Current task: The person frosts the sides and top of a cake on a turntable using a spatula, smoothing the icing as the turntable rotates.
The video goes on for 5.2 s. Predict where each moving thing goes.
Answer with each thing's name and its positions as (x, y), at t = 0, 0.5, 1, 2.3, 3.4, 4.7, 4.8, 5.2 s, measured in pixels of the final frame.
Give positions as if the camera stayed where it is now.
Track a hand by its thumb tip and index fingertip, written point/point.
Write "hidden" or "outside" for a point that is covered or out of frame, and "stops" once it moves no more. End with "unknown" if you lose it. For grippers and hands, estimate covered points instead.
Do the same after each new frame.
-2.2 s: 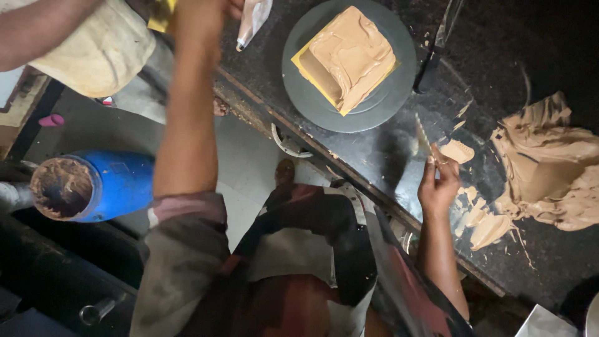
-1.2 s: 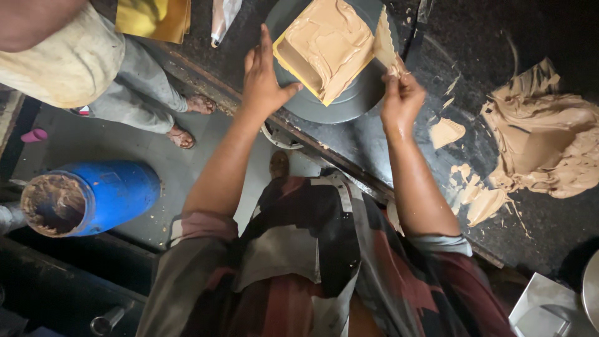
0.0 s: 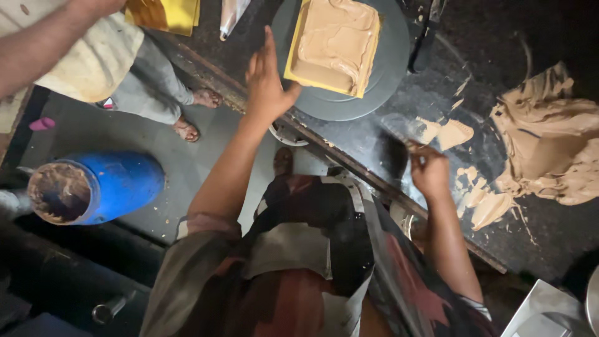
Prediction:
white triangular serrated scraper: (398, 129) (413, 124) (409, 121) (448, 106) (443, 100) (444, 106) stops
square golden sponge cake layer: hidden hidden hidden hidden hidden (169, 41) (179, 33) (195, 18)
left hand: (301, 82)/(264, 29) (303, 88)/(280, 37) (299, 93)/(276, 37) (249, 68)/(256, 44) (169, 34)/(184, 36) (159, 71)/(160, 53) (160, 59)/(170, 37) (148, 48)/(174, 14)
right hand: (413, 154)/(411, 148) (425, 141)/(425, 134) (422, 138)/(422, 130) (461, 129)/(455, 127) (457, 124)/(454, 124) (460, 130)/(457, 128) stops

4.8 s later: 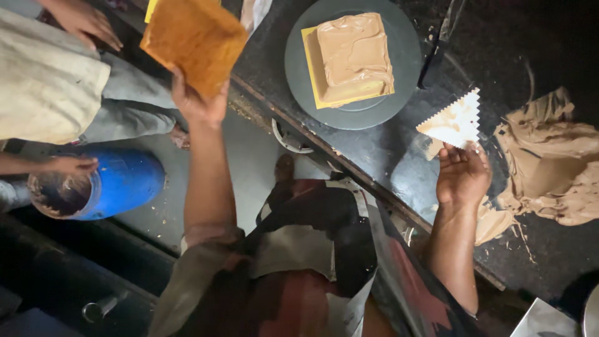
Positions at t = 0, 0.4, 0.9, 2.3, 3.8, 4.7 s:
square frosted cake on yellow board: (349, 59) (349, 59) (349, 59) (378, 67) (370, 67) (370, 67)
round grey turntable: (353, 63) (353, 63) (353, 63) (381, 70) (369, 70) (369, 70)
white triangular serrated scraper: (455, 122) (455, 122) (465, 126) (435, 74) (416, 157) (432, 68)
square golden sponge cake layer: (194, 42) (206, 25) hidden hidden hidden hidden
left hand: (174, 67)/(185, 46) (163, 56)/(190, 24) outside (337, 106)/(305, 53) (343, 104)/(306, 52) (339, 112)/(310, 48)
right hand: (470, 147)/(467, 144) (470, 149)/(468, 146) (479, 153)/(478, 151) (442, 105)/(444, 94) (424, 176)/(421, 168) (436, 97)/(439, 84)

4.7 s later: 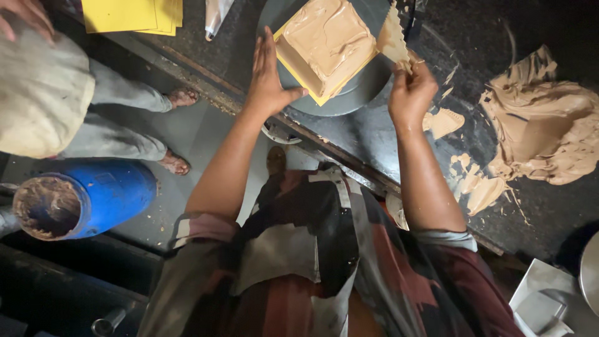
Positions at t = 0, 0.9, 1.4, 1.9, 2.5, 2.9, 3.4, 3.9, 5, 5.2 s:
white triangular serrated scraper: (392, 37) (383, 105) (403, 92) (383, 62) (370, 73) (313, 108) (379, 137) (391, 109) (385, 61) (387, 58)
left hand: (305, 93)/(264, 29) (306, 91)/(267, 30) (277, 75)/(252, 7) (290, 88)/(271, 14) (299, 97)/(271, 31) (299, 95)/(272, 36) (226, 58)/(203, 52) (227, 79)/(244, 87) (277, 76)/(257, 23) (286, 81)/(264, 27)
right hand: (400, 67)/(401, 54) (392, 129)/(388, 122) (414, 119)/(414, 108) (392, 91)/(395, 78) (360, 104)/(368, 86) (337, 133)/(333, 116) (383, 157)/(376, 147) (409, 131)/(407, 121) (395, 91)/(397, 80) (396, 88)/(397, 77)

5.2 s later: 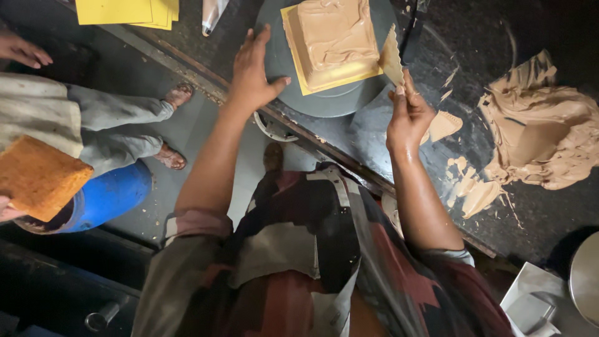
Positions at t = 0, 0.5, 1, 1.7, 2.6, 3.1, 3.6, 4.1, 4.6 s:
square frosted cake on yellow board: (332, 40) (334, 43) (333, 40) (318, 33) (322, 33) (322, 33) (313, 31) (320, 32) (320, 32)
round grey turntable: (327, 49) (328, 51) (329, 47) (317, 42) (324, 43) (324, 43) (318, 39) (322, 37) (322, 37)
white triangular serrated scraper: (391, 58) (390, 59) (318, 107) (390, 108) (364, 56) (382, 118) (434, 104) outside outside
left hand: (288, 81)/(266, 26) (308, 95)/(282, 32) (306, 89)/(278, 32) (262, 64)/(225, 30) (280, 85)/(257, 53) (277, 94)/(259, 71) (274, 79)/(235, 33) (288, 73)/(266, 44) (288, 73)/(264, 50)
right hand: (401, 89)/(401, 77) (392, 90)/(391, 77) (344, 127)/(340, 111) (410, 133)/(406, 127) (364, 88)/(369, 73) (400, 146)/(397, 135) (453, 131)/(447, 128) (377, 13)/(389, 11) (370, 24)/(383, 25)

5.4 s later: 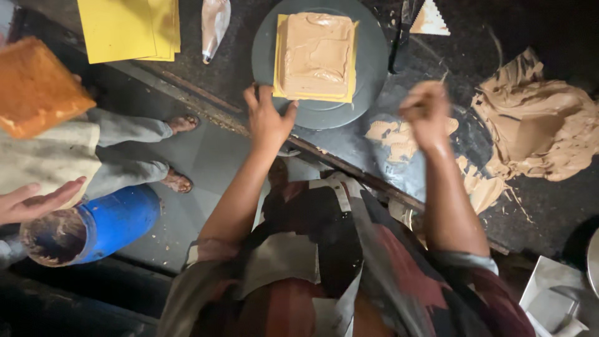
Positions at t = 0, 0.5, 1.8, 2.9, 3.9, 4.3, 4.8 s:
square frosted cake on yellow board: (316, 56) (312, 61) (313, 51) (324, 54) (317, 48) (314, 41) (312, 43)
round grey turntable: (320, 61) (317, 65) (312, 53) (321, 53) (312, 50) stops
left hand: (296, 104)/(269, 84) (271, 106)/(235, 80) (292, 89)/(252, 37) (295, 90)/(263, 30) (296, 88)/(261, 40) (281, 91)/(247, 49) (288, 88)/(256, 20)
right hand: (402, 112)/(412, 95) (436, 113)/(445, 110) (341, 101)/(343, 99) (374, 56)/(384, 56) (331, 109)/(343, 103) (469, 113)/(487, 102) (373, 61)/(384, 64)

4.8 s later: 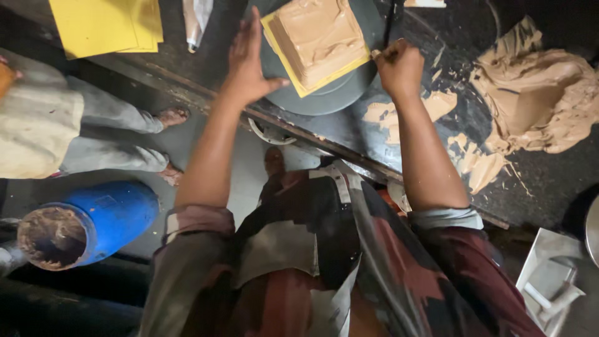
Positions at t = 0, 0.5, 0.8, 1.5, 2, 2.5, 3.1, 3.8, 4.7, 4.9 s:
square frosted cake on yellow board: (316, 39) (295, 31) stops
round grey turntable: (314, 46) (293, 39) stops
long black-handled icing spatula: (395, 9) (395, 9) (395, 9) (395, 9) (395, 9) outside (424, 34) (404, 78) (439, 130) (410, 87)
left hand: (287, 84)/(252, 11) (298, 83)/(248, 24) (301, 84)/(252, 30) (303, 86)/(256, 39) (295, 91)/(244, 49) (341, 160)/(339, 134) (372, 144)/(368, 130) (339, 151)/(333, 135) (367, 163)/(357, 141) (352, 151)/(344, 133)
right hand: (377, 54)/(388, 56) (361, 49)/(372, 51) (344, 63)/(355, 66) (444, 128)/(474, 100) (390, 36)/(412, 29) (420, 43)/(416, 45) (400, 91)/(400, 90) (395, 100)/(392, 87) (562, 102)/(541, 99) (461, 99)/(473, 78)

